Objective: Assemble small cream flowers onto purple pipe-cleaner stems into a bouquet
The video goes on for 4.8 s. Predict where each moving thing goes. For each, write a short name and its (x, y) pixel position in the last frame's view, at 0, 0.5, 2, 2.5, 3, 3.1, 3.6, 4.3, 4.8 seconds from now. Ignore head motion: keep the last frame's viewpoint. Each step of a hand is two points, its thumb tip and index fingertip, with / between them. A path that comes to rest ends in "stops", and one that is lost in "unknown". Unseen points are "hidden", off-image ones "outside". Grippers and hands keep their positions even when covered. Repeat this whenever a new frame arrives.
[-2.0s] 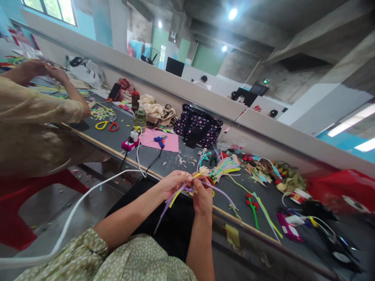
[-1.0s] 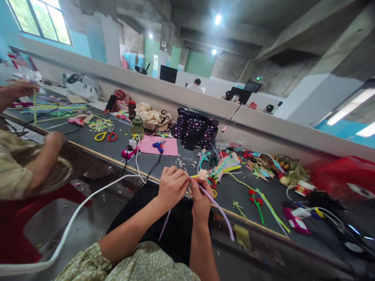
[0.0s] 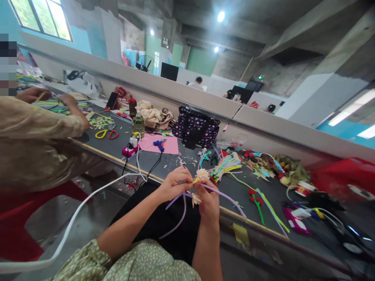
left hand: (215, 184)/(215, 188) (215, 182)/(212, 183) (212, 180)/(210, 177) (211, 178)/(211, 179) (215, 180)/(213, 181) (215, 181)/(214, 182) (217, 184)/(217, 185) (217, 182)/(214, 183) (215, 183)/(213, 168)
right hand: (216, 183)/(217, 184) (217, 180)/(217, 181) (217, 178)/(218, 180) (215, 180)/(215, 181) (216, 179)/(217, 180) (217, 179)/(217, 180) (218, 181)/(219, 180) (219, 176)/(219, 177) (219, 174)/(219, 176)

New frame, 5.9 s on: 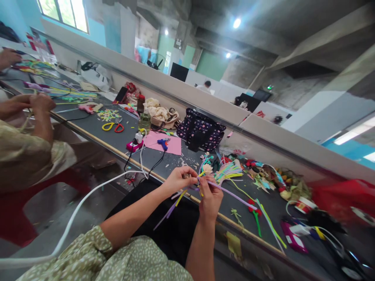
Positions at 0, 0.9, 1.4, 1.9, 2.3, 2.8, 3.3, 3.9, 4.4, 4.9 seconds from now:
left hand: (219, 179)/(217, 178) (219, 178)/(217, 181) (221, 182)/(218, 184) (216, 178)/(215, 183) (213, 175)/(213, 172) (217, 180)/(216, 179) (219, 181)/(218, 184) (217, 188)/(217, 187) (218, 185)/(217, 179) (218, 185)/(216, 186)

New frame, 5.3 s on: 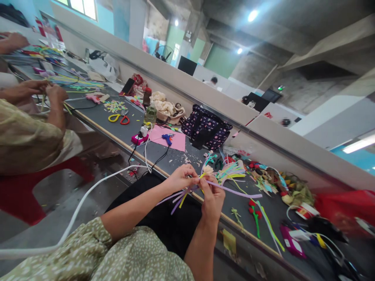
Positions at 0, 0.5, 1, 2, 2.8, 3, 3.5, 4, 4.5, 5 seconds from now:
purple and yellow pipe-cleaner bunch with cream flowers: (200, 180) (199, 182) (200, 177) (199, 179) (199, 182) (200, 182) (199, 181) (200, 176) (202, 171) (200, 170)
left hand: (222, 179)/(218, 183) (219, 183)/(218, 182) (217, 179)/(216, 176) (221, 177)/(218, 180) (218, 178)/(217, 181) (219, 180)/(217, 179) (218, 183)/(216, 182) (212, 165)/(213, 167) (218, 176)/(218, 174) (219, 174)/(217, 178)

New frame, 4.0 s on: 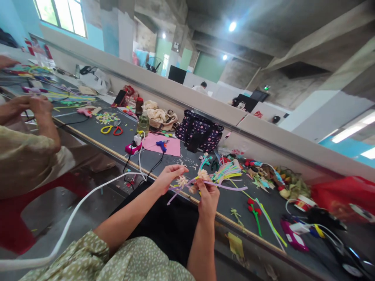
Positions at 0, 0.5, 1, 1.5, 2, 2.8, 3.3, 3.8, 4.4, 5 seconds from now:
left hand: (206, 169)/(208, 172) (212, 180)/(213, 178) (213, 178)/(212, 182) (215, 186)/(214, 189) (212, 180)/(212, 178) (215, 186)/(213, 189) (212, 184)/(211, 182) (214, 181)/(214, 183) (214, 185)/(212, 187) (214, 187)/(211, 188)

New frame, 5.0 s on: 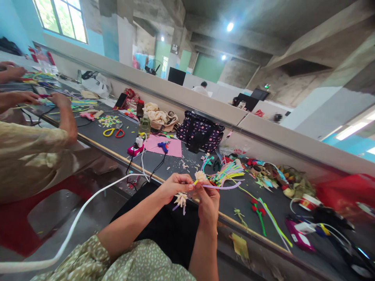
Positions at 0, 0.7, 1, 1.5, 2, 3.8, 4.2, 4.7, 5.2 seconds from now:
left hand: (216, 187)/(213, 188) (214, 186)/(215, 181) (216, 181)/(214, 181) (219, 179)/(217, 182) (220, 185)/(218, 185) (218, 183)/(215, 181) (215, 181)/(214, 183) (218, 183)/(216, 186) (218, 185)/(215, 184)

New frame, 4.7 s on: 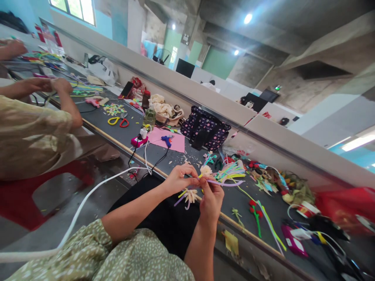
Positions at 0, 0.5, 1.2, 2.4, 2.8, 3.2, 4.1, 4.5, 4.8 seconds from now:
left hand: (222, 180)/(219, 183) (221, 182)/(218, 181) (220, 184)/(218, 183) (219, 174)/(218, 174) (219, 175)/(217, 175) (219, 176)/(219, 176) (222, 176)/(219, 172) (220, 174)/(219, 176) (221, 174)/(219, 177)

